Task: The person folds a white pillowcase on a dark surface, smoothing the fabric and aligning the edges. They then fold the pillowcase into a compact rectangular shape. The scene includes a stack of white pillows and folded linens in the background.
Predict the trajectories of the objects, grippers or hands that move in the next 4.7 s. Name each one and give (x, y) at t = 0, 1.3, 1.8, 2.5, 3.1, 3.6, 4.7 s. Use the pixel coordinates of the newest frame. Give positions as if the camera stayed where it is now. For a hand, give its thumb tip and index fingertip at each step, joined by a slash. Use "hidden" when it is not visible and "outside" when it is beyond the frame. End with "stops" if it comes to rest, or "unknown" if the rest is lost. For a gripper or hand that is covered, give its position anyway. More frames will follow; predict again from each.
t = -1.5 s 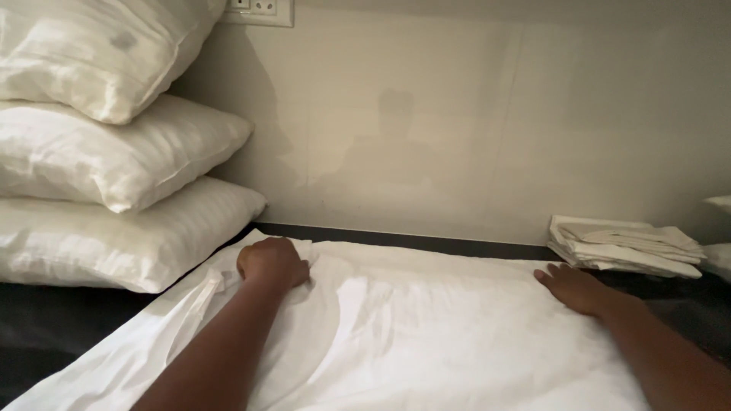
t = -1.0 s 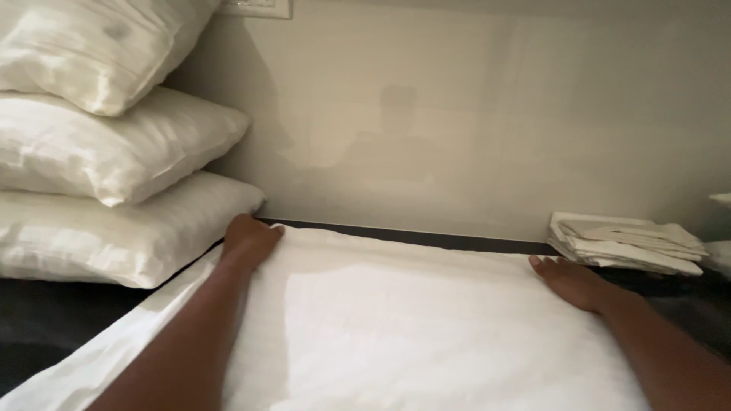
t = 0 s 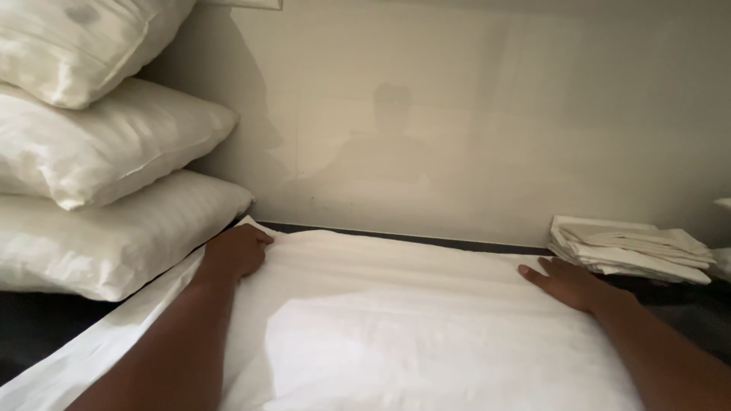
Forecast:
white pillowcase: (394, 337) (405, 327) (402, 334) stops
left hand: (261, 245)/(271, 241) (249, 279)/(219, 299) (234, 292)/(194, 315) (160, 318)/(154, 321) (172, 342)/(134, 366) (151, 373)/(99, 383) (197, 301)/(129, 264)
right hand: (522, 270)/(543, 260) (550, 313)/(576, 302) (567, 311)/(585, 303) (563, 320)/(584, 307) (569, 322)/(590, 306) (568, 318)/(587, 303) (251, 317)/(290, 297)

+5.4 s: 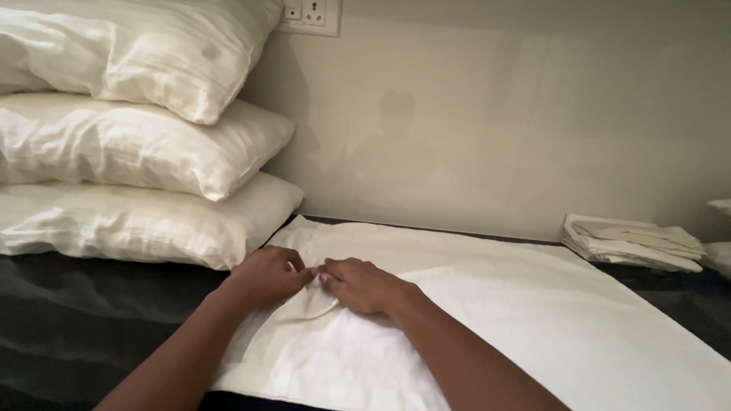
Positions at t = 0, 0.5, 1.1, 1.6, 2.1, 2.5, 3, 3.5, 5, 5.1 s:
left hand: (315, 274)/(298, 277) (302, 267)/(294, 273) (273, 271)/(271, 253) (276, 275)/(273, 253) (271, 263)/(272, 263) (279, 253)/(277, 258) (298, 266)/(299, 275) (279, 256)/(284, 277) (324, 261)/(295, 266) (324, 261)/(294, 264)
right hand: (320, 279)/(321, 281) (336, 263)/(336, 264) (308, 294)/(280, 289) (300, 292)/(289, 290) (299, 261)/(295, 260) (301, 264)/(297, 262) (300, 260)/(298, 259) (290, 287)/(286, 251) (351, 262)/(363, 261) (375, 255)/(395, 262)

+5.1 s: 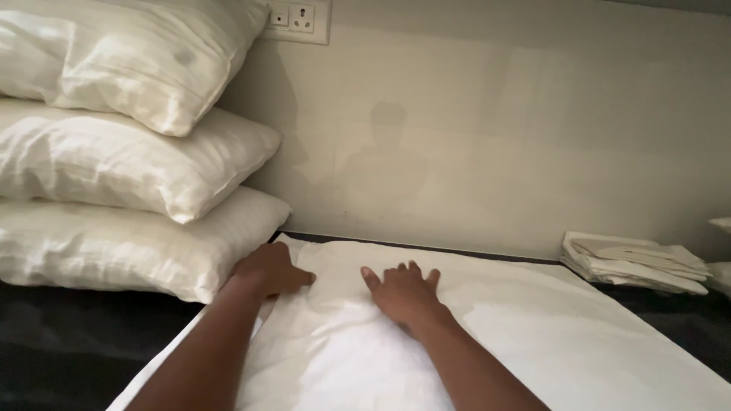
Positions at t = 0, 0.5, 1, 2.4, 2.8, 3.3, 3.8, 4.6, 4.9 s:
left hand: (313, 276)/(283, 279) (305, 258)/(290, 242) (294, 267)/(301, 239) (293, 243)/(286, 244) (303, 267)/(297, 257) (307, 263)/(305, 259) (289, 261)/(284, 247) (304, 263)/(294, 247) (293, 258)/(291, 245)
right hand: (365, 270)/(385, 277) (371, 277)/(389, 270) (372, 279)/(393, 273) (404, 281)/(433, 283) (404, 282)/(434, 284) (404, 282)/(435, 282) (403, 277)/(433, 268) (392, 282)/(415, 268) (392, 283)/(414, 269)

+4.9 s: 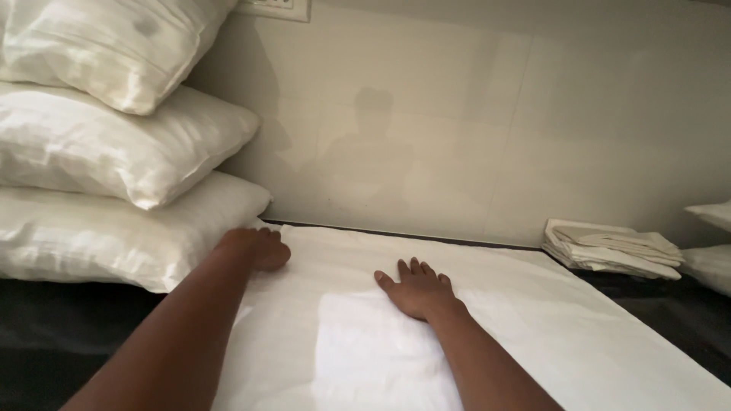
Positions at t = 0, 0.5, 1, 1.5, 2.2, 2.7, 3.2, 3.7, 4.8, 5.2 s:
white pillowcase: (400, 320) (400, 320) (400, 320) (400, 320) (400, 320) (400, 320) (400, 320) (407, 316) (412, 310) (410, 306)
left hand: (276, 251)/(274, 237) (290, 251)/(292, 238) (291, 252)/(285, 238) (286, 244)/(279, 219) (392, 308)/(379, 313) (401, 326)/(389, 323) outside outside (410, 387)/(414, 379) (314, 352)/(322, 347)
right hand: (380, 277)/(402, 261) (382, 276)/(405, 260) (380, 277)/(403, 262) (380, 275)/(403, 260) (399, 241)/(440, 256) (484, 339)/(499, 345) (492, 344)/(511, 356) (489, 352)/(510, 361) outside outside/(604, 410)

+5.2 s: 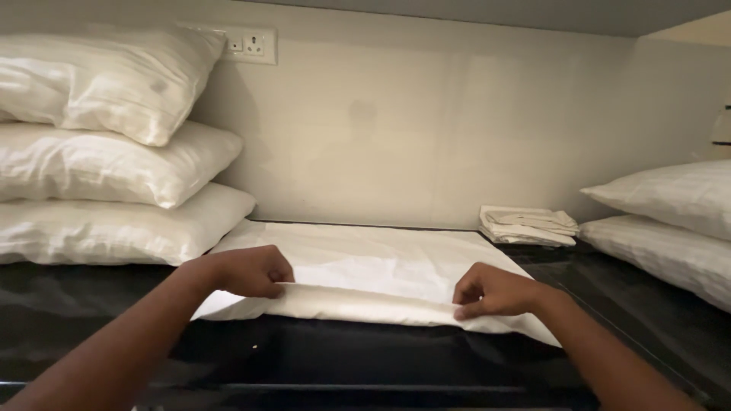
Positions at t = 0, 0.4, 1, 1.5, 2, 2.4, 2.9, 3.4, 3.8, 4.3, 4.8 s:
white pillowcase: (361, 274) (360, 266) (364, 268) (364, 275) (363, 278) (364, 288) (366, 288) (369, 295) (374, 307) (383, 316) (381, 301)
left hand: (277, 294)/(284, 293) (251, 260)/(244, 263) (204, 264)/(198, 258) (177, 264)/(172, 261) (188, 272)/(170, 273) (189, 268)/(174, 267) (198, 243)/(181, 244) (205, 267)/(195, 264) (201, 277)/(191, 280) (200, 283)/(189, 288) (200, 242)/(189, 245)
right hand: (460, 324)/(465, 319) (460, 283)/(484, 287) (556, 282)/(561, 285) (547, 280)/(549, 286) (551, 284)/(554, 288) (561, 288)/(565, 297) (546, 252)/(554, 259) (529, 271)/(536, 279) (547, 285)/(552, 290) (558, 294)/(566, 301) (559, 262)/(561, 268)

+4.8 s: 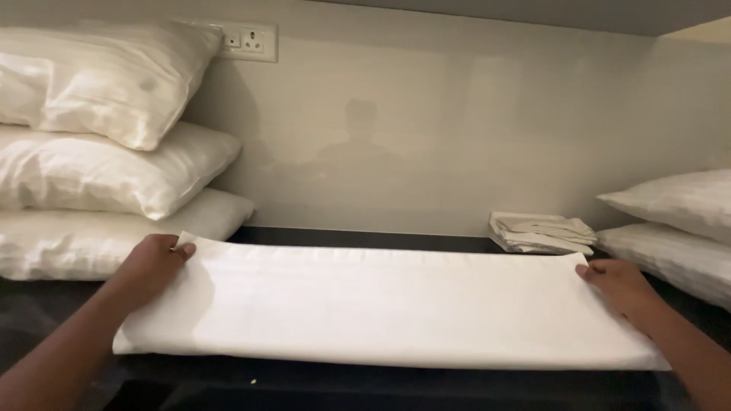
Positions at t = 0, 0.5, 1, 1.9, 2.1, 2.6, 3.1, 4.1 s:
white pillowcase: (386, 308) (385, 315) (386, 324) (386, 311) (382, 323) stops
left hand: (192, 246)/(181, 248) (211, 268)/(206, 266) (205, 278)/(199, 280) (206, 248)/(197, 258) (215, 254)/(211, 257) (224, 265)/(232, 255) (233, 264)/(231, 258) (236, 260)/(227, 256)
right hand: (578, 270)/(581, 276) (551, 284)/(557, 285) (559, 291)/(567, 297) (565, 260)/(566, 266) (541, 272)/(548, 280) (546, 280)/(552, 283) (542, 287)/(552, 288) (552, 295)/(560, 292)

